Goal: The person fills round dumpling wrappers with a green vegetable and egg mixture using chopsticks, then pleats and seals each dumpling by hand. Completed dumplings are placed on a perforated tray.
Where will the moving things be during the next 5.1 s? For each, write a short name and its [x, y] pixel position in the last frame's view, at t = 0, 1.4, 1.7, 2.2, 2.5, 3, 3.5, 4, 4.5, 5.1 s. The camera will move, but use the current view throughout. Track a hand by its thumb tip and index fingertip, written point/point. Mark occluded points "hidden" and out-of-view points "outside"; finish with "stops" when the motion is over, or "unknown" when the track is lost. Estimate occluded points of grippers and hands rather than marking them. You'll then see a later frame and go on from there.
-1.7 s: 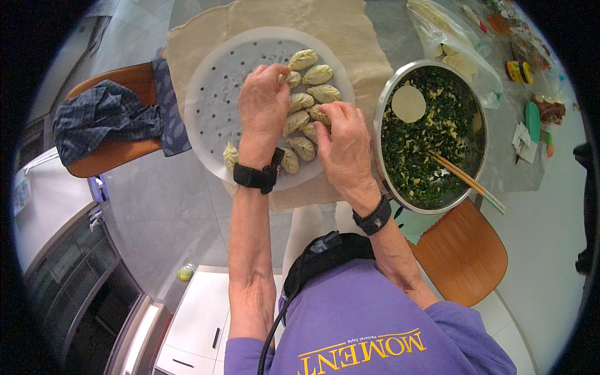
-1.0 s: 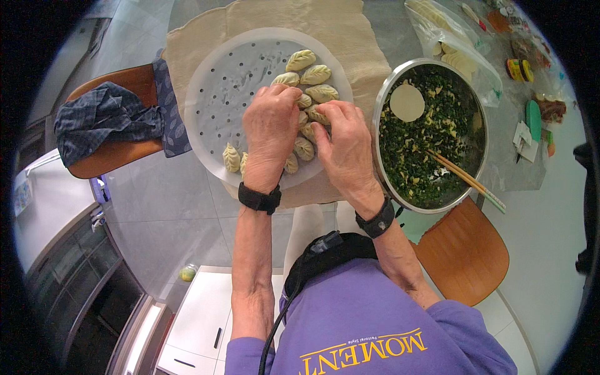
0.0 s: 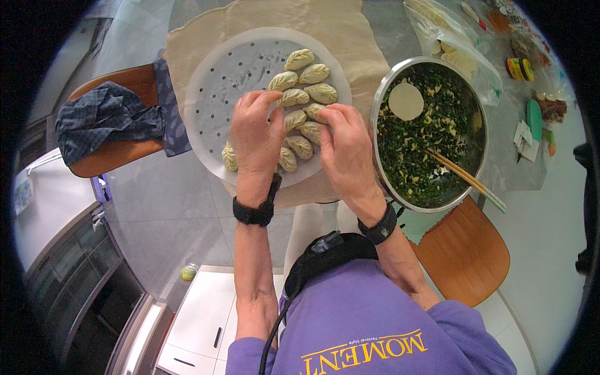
left hand: [279, 111]/[281, 96] [281, 124]/[287, 109] [280, 125]/[284, 110] [277, 121]/[280, 106] [269, 128]/[269, 112] [267, 87]/[258, 74] [267, 82]/[259, 69] [280, 102]/[278, 88] [282, 99]/[282, 90] [299, 114]/[296, 94]
right hand: [322, 128]/[322, 113] [329, 174]/[328, 157] [368, 212]/[371, 194] [404, 219]/[411, 204] [435, 225]/[443, 210] [463, 204]/[471, 191] [451, 206]/[458, 193] [445, 205]/[453, 191] [445, 203]/[450, 188] [443, 200]/[451, 186]

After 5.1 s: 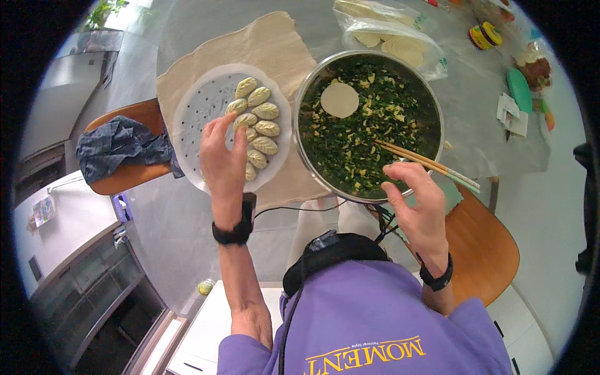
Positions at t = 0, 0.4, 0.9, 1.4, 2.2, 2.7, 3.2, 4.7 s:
round dumpling wrapper: [339, 99] [339, 99] [341, 99] [372, 153] [390, 157] [334, 135] [292, 134] [288, 136]
pair of wooden chopsticks: [428, 164] [428, 164] [428, 164] [428, 164] [428, 164] [428, 164] [424, 174] [435, 182]
left hand: [244, 132]/[239, 117] [345, 140]/[348, 123] [341, 126]/[340, 109] [348, 143]/[352, 131] [357, 125]/[359, 125] [328, 126]/[342, 115] [287, 126]/[300, 111] [281, 128]/[298, 112]
right hand: [386, 186]/[389, 170] [392, 198]/[395, 184] [408, 198]/[413, 185] [391, 154]/[381, 140] [402, 151]/[395, 147] [404, 177]/[406, 169] [423, 171]/[422, 165] [427, 178]/[425, 174]

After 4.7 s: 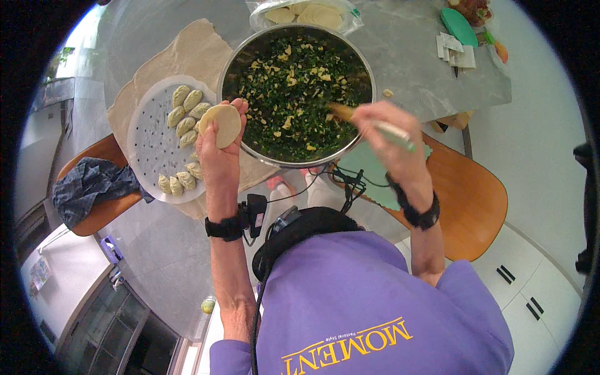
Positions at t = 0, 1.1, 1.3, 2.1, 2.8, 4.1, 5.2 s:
round dumpling wrapper: [220, 126] [221, 126] [220, 127] [220, 127] [220, 126] [225, 126] [243, 116]
pair of wooden chopsticks: [373, 125] [334, 135] [346, 158] [394, 101] [384, 127] [343, 127] [367, 130]
left hand: [212, 120]/[226, 102] [209, 121]/[225, 102] [210, 121]/[227, 103] [210, 121]/[225, 104] [209, 119]/[226, 102] [213, 120]/[227, 101] [238, 112]/[247, 97]
right hand: [361, 122]/[359, 119] [321, 133]/[323, 128] [337, 153]/[336, 149] [394, 97]/[394, 96] [374, 116]/[372, 115] [326, 126]/[325, 123] [358, 116]/[353, 115]

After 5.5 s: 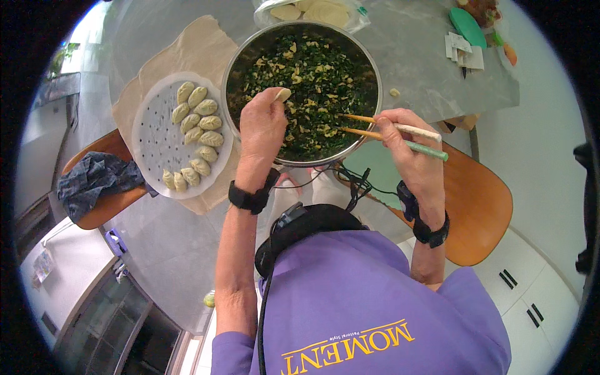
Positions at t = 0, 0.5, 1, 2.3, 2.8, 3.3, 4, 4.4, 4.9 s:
round dumpling wrapper: [281, 96] [301, 103] [304, 105] [303, 105] [293, 112] stops
pair of wooden chopsticks: [392, 133] [380, 126] [348, 150] [317, 178] [382, 165] [395, 153] [383, 136] [390, 139] [399, 136]
left hand: [279, 98]/[282, 91] [297, 110]/[295, 112] [305, 112]/[302, 112] [289, 97]/[297, 90] [283, 104]/[288, 90] [279, 106]/[286, 91] [286, 111]/[294, 94] [278, 100]/[296, 93] [279, 102]/[292, 95]
right hand: [382, 121]/[382, 120] [370, 120]/[367, 114] [337, 147]/[336, 135] [312, 193]/[305, 179] [381, 172]/[379, 159] [396, 149]/[393, 141] [409, 134]/[395, 127] [414, 137]/[401, 129] [422, 135]/[411, 130]

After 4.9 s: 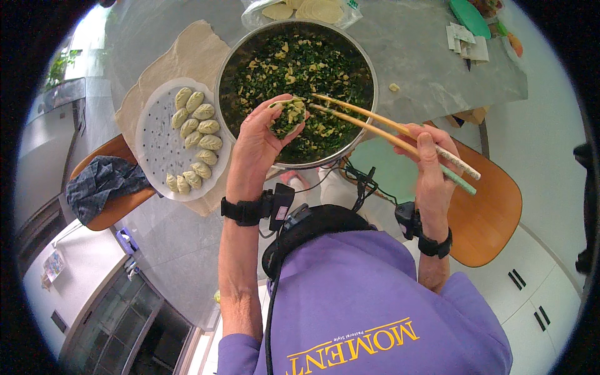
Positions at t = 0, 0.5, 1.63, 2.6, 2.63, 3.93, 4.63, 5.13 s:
pair of wooden chopsticks: [396, 135] [371, 128] [381, 122] stops
left hand: [273, 104]/[287, 95] [267, 98]/[289, 95] [290, 103]/[299, 96] [290, 105]/[300, 95] [289, 105]/[300, 95] [291, 121]/[290, 95] stops
right hand: [419, 134]/[408, 127] [376, 121]/[373, 119] [303, 127]/[300, 120] [302, 117]/[300, 112] [302, 117]/[301, 111] [318, 116]/[308, 103] [320, 109]/[317, 98] [316, 108]/[314, 98]

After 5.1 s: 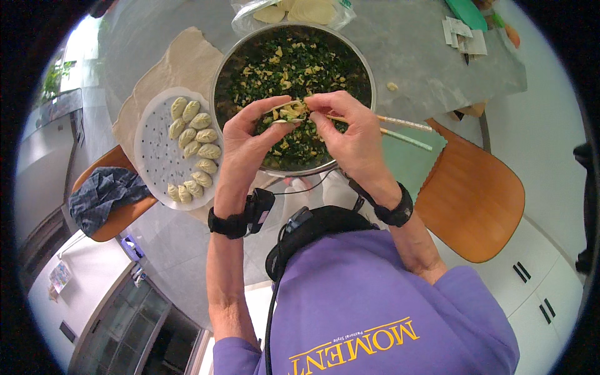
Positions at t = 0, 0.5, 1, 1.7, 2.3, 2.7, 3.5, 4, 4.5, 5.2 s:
left hand: [291, 125]/[288, 100] [291, 125]/[287, 99] [295, 122]/[294, 98] [291, 107]/[298, 99] [296, 114]/[301, 108] [302, 116]/[304, 104] [296, 109]/[300, 102] stops
right hand: [313, 114]/[311, 104] [304, 120]/[303, 110] [307, 118]/[309, 109] [310, 118]/[313, 114] [311, 118]/[310, 112] [310, 118]/[315, 117] [307, 123]/[312, 119] [309, 123]/[312, 119] [307, 122]/[312, 117] [305, 126]/[309, 119]

